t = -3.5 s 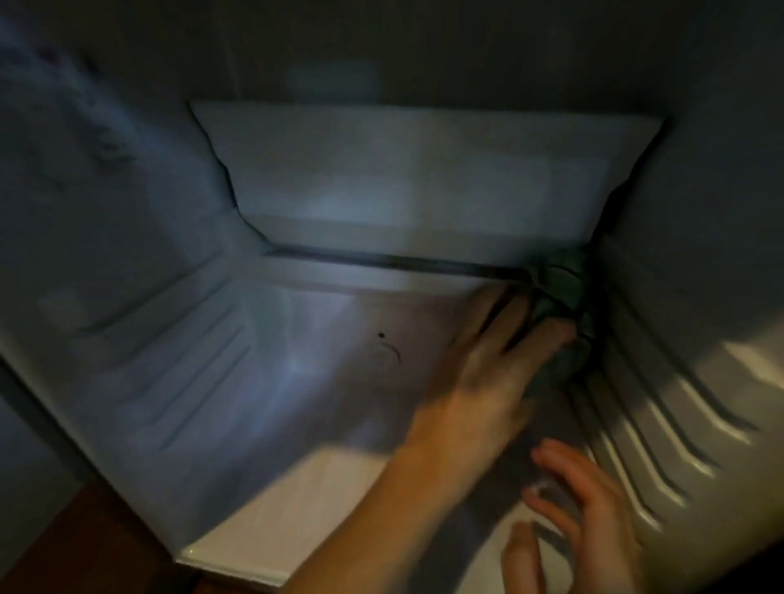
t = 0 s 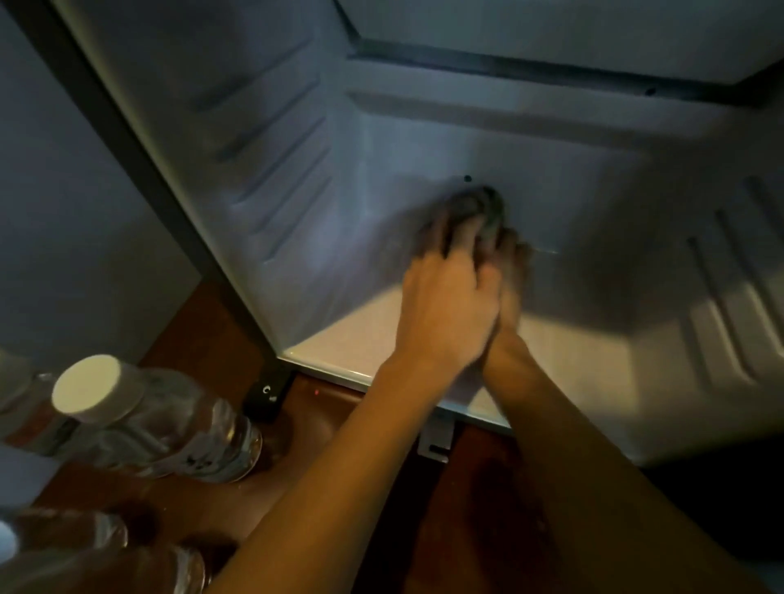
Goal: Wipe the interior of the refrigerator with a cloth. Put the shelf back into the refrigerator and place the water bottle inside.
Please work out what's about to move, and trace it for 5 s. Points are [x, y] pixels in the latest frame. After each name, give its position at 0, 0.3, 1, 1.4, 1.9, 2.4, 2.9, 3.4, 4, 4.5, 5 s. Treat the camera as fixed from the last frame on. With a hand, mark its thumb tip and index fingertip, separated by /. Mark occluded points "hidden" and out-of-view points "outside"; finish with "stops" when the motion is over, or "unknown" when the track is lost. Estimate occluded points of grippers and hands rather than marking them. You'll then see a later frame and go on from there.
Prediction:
green cloth: [474, 218] [357, 229] [520, 528] outside outside outside stops
white wire shelf: hidden hidden outside outside outside outside outside outside [540, 331] [533, 266] [529, 239]
left hand: [500, 255]/[483, 220] [389, 268]/[371, 235] outside/[522, 538] outside outside outside outside outside [91, 287]/[156, 267] [152, 258]/[197, 237] [192, 249]/[228, 226]

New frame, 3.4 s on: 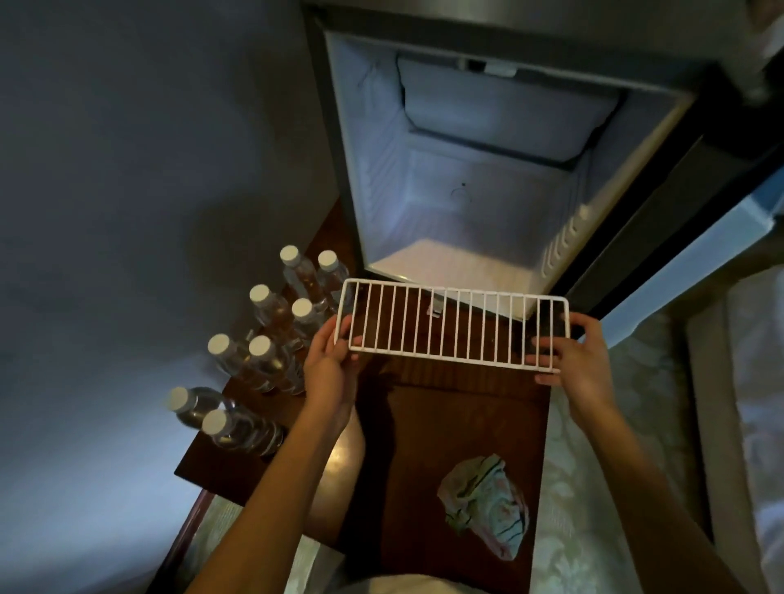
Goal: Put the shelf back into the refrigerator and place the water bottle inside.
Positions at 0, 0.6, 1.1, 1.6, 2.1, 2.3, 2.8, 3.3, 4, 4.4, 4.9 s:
white wire shelf: [452, 325] [454, 244] [457, 229] [458, 222] [456, 228] [457, 226] [464, 212] [468, 201] [467, 196] [469, 190] [464, 197]
left hand: [349, 341]/[344, 319] [349, 228]/[357, 224] [355, 221]/[364, 215] [363, 219]/[368, 211] [360, 216]/[366, 209] [362, 213]/[368, 207] [369, 209]/[384, 208] [388, 205]/[401, 206] [429, 219]/[427, 219] [459, 192]/[463, 161] [483, 236]/[487, 219]
right hand: [558, 334]/[559, 313] [559, 274]/[550, 266] [562, 258]/[556, 245] [556, 261]/[552, 251] [552, 275]/[547, 264] [556, 269]/[552, 260] [544, 254]/[538, 248] [529, 240]/[514, 237] [494, 238]/[488, 247] [498, 164]/[508, 126] [504, 86]/outside

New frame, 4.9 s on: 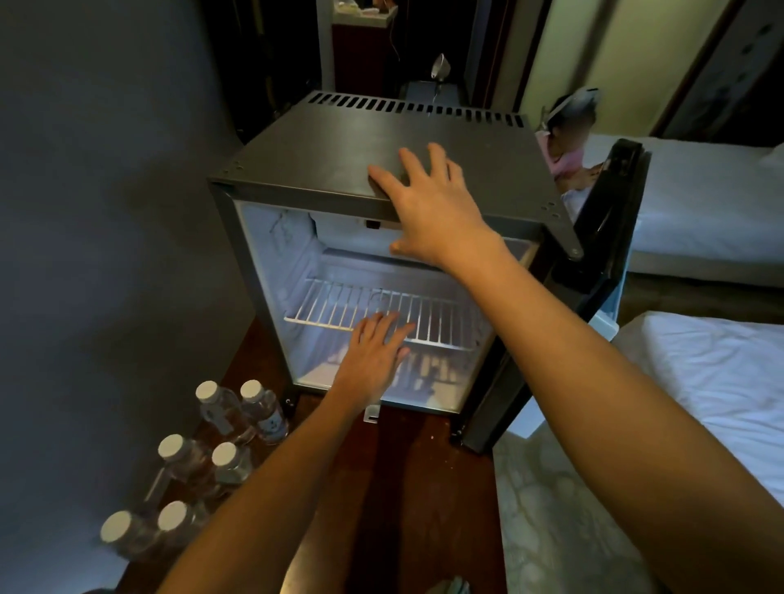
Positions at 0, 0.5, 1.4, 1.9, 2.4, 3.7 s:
white wire shelf: [382, 315] [382, 312] [387, 298] [376, 297] stops
clear water bottle with white cap: [263, 412] [263, 412] [263, 412] [263, 412] [263, 412] [372, 346]
clear water bottle with white cap: [234, 465] [234, 465] [234, 465] [234, 465] [225, 490] [328, 360]
left hand: [405, 347]/[406, 328] [408, 341]/[409, 312] [410, 326]/[415, 302] [323, 343]/[340, 340] [241, 444]/[227, 423] [333, 350]/[319, 344]
right hand: [398, 234]/[379, 162] [422, 220]/[379, 157] [422, 214]/[381, 158] [376, 281]/[349, 232] [266, 406]/[265, 378] [356, 359]/[383, 334]

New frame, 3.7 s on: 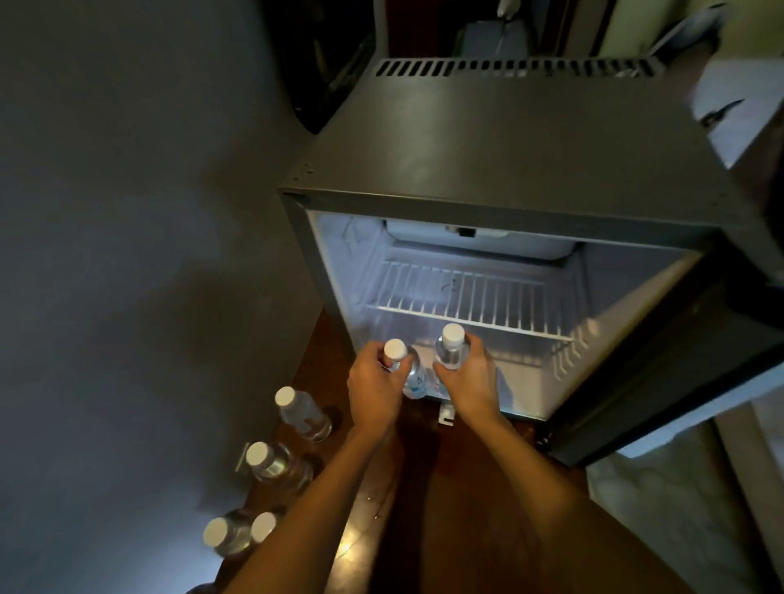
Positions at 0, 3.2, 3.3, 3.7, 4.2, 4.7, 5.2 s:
clear water bottle with white cap: [451, 352] [436, 294] stops
clear water bottle with white cap: [303, 414] [303, 414] [303, 414] [303, 414] [286, 426] [290, 414] [310, 415]
clear water bottle with white cap: [405, 370] [406, 290] stops
clear water bottle with white cap: [277, 465] [277, 465] [277, 465] [277, 465] [261, 481] [265, 476] [270, 447]
left hand: [411, 358]/[394, 351] [395, 329]/[403, 333] [371, 342]/[381, 345] [283, 423]/[279, 415] [264, 460]/[257, 438] [269, 463]/[267, 435] [281, 430]/[272, 408]

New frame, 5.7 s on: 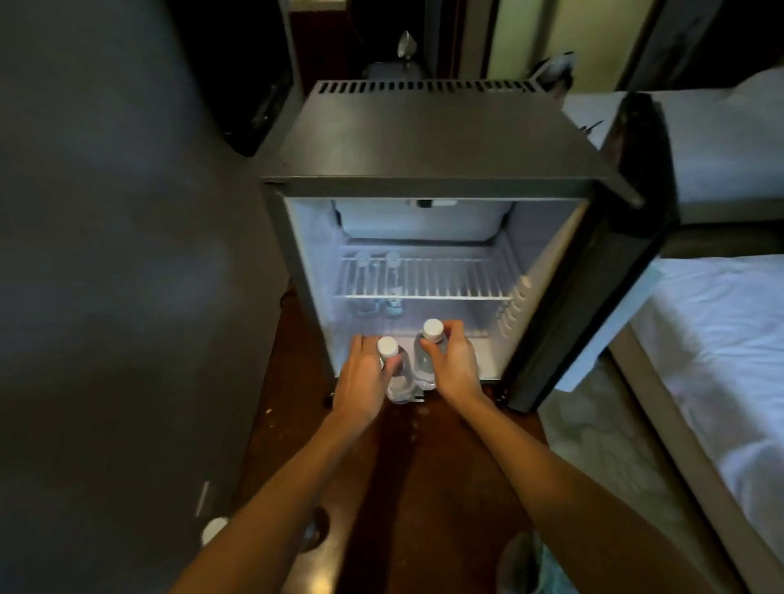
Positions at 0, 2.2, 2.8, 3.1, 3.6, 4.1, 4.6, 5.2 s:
clear water bottle with white cap: [429, 353] hidden [456, 284] stops
clear water bottle with white cap: [396, 370] hidden [423, 283] stops
clear water bottle with white cap: [285, 524] [285, 524] [285, 524] [285, 524] [285, 524] [280, 533] [292, 520] [415, 361]
clear water bottle with white cap: [217, 533] [217, 533] [217, 533] [217, 533] [217, 533] [234, 553] [251, 530] [372, 359]

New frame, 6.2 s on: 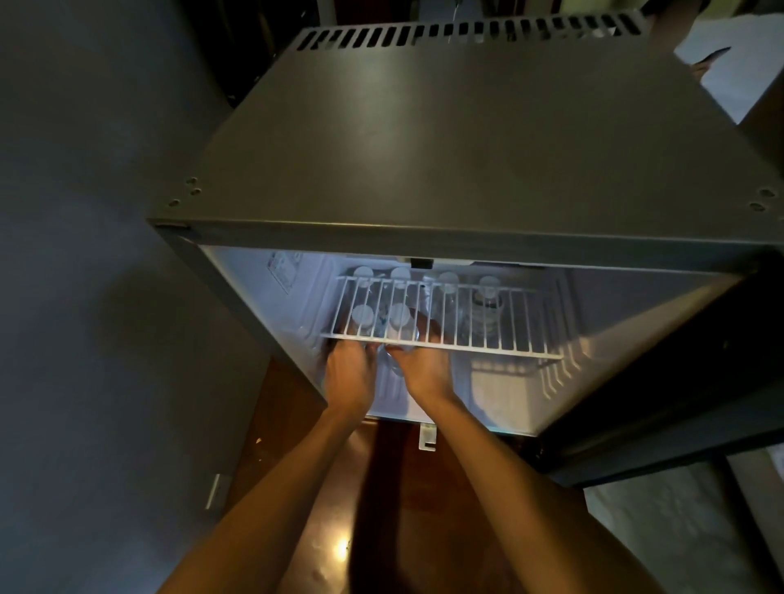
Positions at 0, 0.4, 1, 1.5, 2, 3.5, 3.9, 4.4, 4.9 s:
clear water bottle with white cap: outside outside outside outside outside [488, 390] [489, 345] [490, 339] [486, 338]
clear water bottle with white cap: outside outside outside outside outside [446, 379] [446, 348] [448, 336] [447, 331]
right hand: [380, 340]/[404, 314] [394, 356]/[407, 355] [370, 449]/[358, 441] outside outside [477, 408]/[498, 372] [478, 353]/[484, 338] [490, 348]/[493, 335] [474, 350]/[485, 334]

